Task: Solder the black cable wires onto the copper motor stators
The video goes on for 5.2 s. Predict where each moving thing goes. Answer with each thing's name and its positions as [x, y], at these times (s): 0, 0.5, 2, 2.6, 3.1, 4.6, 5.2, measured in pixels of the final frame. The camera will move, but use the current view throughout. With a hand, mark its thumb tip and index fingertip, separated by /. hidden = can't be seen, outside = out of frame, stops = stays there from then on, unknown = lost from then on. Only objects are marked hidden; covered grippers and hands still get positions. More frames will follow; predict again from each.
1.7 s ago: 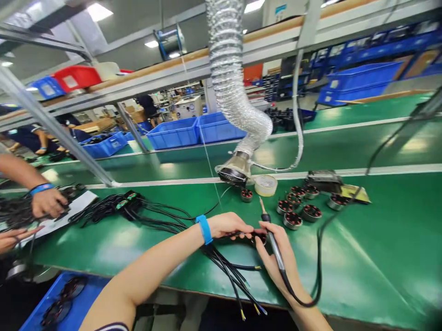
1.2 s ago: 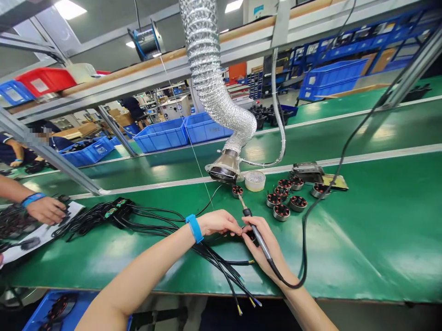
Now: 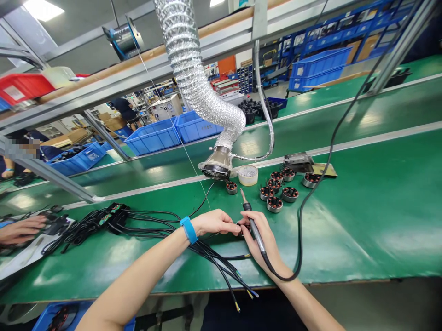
soldering iron: [254, 228] [253, 229] [280, 210] [261, 229] [261, 231] stops
copper motor stator: [247, 227] [241, 230] [234, 196] stops
copper motor stator: [275, 205] [275, 205] [271, 211] [249, 231] [250, 231] [247, 232] [245, 231]
thin solder wire: [191, 164] [191, 164] [191, 164] [174, 177] [188, 173] [188, 172] [195, 176]
left hand: [243, 230]/[237, 237] [236, 231]/[229, 235] [221, 262]/[221, 260] [232, 226]/[228, 237] [242, 220]/[240, 232] [233, 213]/[234, 228] [235, 258]/[232, 260]
right hand: [246, 224]/[241, 214] [247, 226]/[241, 216] [264, 208]/[270, 197] [247, 232]/[249, 219] [249, 236]/[249, 221] [246, 234]/[246, 221] [242, 231]/[246, 219]

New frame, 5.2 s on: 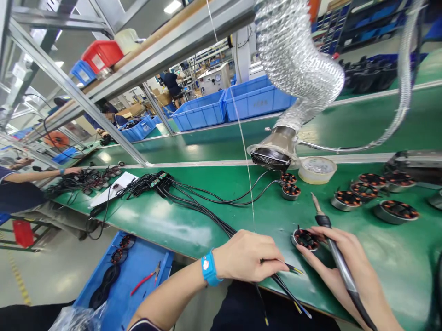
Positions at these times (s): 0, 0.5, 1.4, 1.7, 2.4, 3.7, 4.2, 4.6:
soldering iron: [336, 253] [336, 252] [352, 248] [352, 238] [345, 244] [371, 249] [382, 267] [387, 264]
thin solder wire: [247, 161] [225, 169] [242, 149] [240, 154] [237, 154] [233, 155] stops
left hand: [291, 269]/[283, 267] [260, 303]/[251, 292] [310, 222]/[306, 220] [311, 230]/[304, 229] [303, 225]/[297, 228] [294, 220]/[288, 224] stops
right hand: [306, 242]/[312, 228] [305, 241]/[313, 226] [321, 236]/[326, 222] [318, 226]/[327, 215] [312, 225]/[324, 217] [344, 231]/[340, 218] [346, 243]/[332, 240] [357, 242]/[338, 239]

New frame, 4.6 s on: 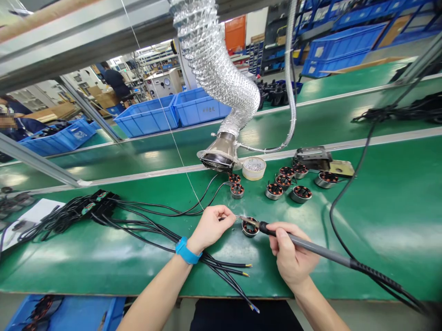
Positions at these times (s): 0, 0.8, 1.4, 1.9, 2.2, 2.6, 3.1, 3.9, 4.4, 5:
soldering iron: [296, 240] [297, 240] [262, 225] [260, 229] [260, 233] [292, 243] [298, 258] [305, 259] [299, 256] [265, 234]
right hand: [278, 227]/[267, 227] [281, 227]/[270, 227] [249, 217]/[245, 203] [248, 220]/[242, 207] [249, 224]/[243, 213] [276, 229]/[272, 222] [280, 243]/[271, 242] [287, 242]/[277, 241] [282, 239]/[273, 234] [251, 226]/[250, 210]

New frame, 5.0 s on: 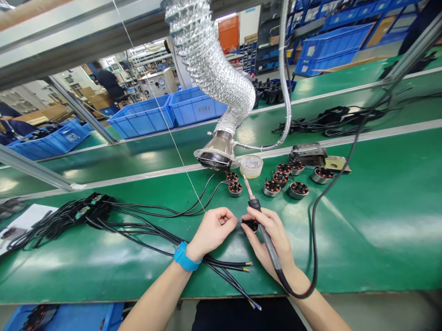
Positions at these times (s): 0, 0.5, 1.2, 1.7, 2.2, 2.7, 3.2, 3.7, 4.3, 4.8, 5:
soldering iron: [264, 232] [256, 237] [262, 240] [269, 235] [275, 243] [304, 273] [304, 273] [305, 272] [304, 266] [259, 230] [261, 231]
left hand: [240, 221]/[237, 226] [238, 225]/[239, 226] [241, 226]/[239, 231] [239, 224]/[238, 228] [243, 223]/[237, 228] [246, 228]/[240, 231] [247, 228]/[240, 232] [247, 227]/[240, 231] [246, 227]/[240, 231] [245, 225]/[239, 229] [239, 221]/[232, 225]
right hand: [250, 224]/[249, 208] [247, 224]/[238, 212] [248, 228]/[244, 216] [254, 226]/[253, 214] [256, 231]/[259, 217] [306, 259]/[285, 260] [303, 255]/[281, 259] [304, 255]/[282, 258] [304, 250]/[282, 248] [249, 228]/[249, 207] [251, 228]/[248, 210]

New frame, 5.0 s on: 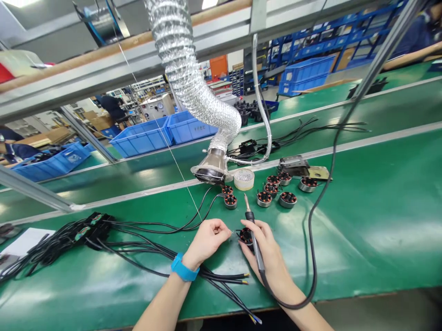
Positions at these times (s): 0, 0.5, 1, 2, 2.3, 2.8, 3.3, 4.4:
soldering iron: [255, 241] [266, 243] [267, 242] [266, 243] [266, 243] [265, 243] [261, 235] [265, 238]
copper motor stator: [247, 237] [255, 240] stops
thin solder wire: [182, 177] [172, 171] [184, 170] [179, 171] [178, 172] [177, 172] [178, 171] [179, 175]
left hand: [234, 232]/[228, 237] [226, 221]/[225, 227] [261, 234]/[240, 233] [254, 240]/[242, 240] [252, 237]/[240, 240] [252, 237]/[239, 239] [253, 235]/[244, 241] [246, 240]/[239, 246]
right hand: [246, 238]/[242, 221] [253, 244]/[255, 224] [257, 242]/[256, 223] [255, 242]/[254, 224] [255, 242]/[253, 224] [255, 242]/[253, 225] [252, 234]/[247, 220] [256, 233]/[249, 223]

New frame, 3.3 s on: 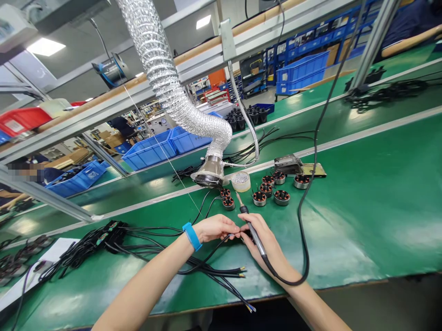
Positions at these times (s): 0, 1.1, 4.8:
black cable harness with circuit boards: [146, 243] [145, 244] [135, 243]
thin solder wire: [180, 179] [182, 182] [212, 161]
black cable harness with circuit boards: [202, 169] [202, 169] [156, 185]
left hand: [245, 231]/[240, 238] [241, 236]/[235, 242] [137, 197]/[138, 193]

